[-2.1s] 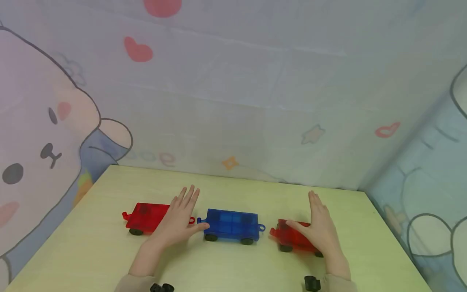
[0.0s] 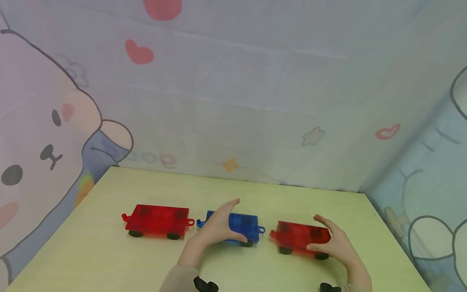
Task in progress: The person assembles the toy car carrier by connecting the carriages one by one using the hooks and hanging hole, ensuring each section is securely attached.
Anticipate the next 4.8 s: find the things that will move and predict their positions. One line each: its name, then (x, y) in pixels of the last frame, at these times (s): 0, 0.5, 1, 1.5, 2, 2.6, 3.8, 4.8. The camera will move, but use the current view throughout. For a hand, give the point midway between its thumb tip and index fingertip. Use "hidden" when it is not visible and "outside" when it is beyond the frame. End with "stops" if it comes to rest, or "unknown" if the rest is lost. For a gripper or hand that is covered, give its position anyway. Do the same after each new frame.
right hand: (303, 223) (298, 226) (296, 228) (295, 228) (294, 228) (293, 227) (289, 227) (289, 227)

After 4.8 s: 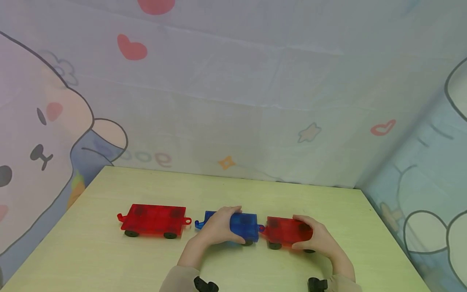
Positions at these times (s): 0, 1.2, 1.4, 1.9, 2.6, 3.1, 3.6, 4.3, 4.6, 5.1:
right hand: (286, 224) (286, 224) (286, 224) (286, 217) (257, 207) (230, 207) (223, 211) (225, 218) stops

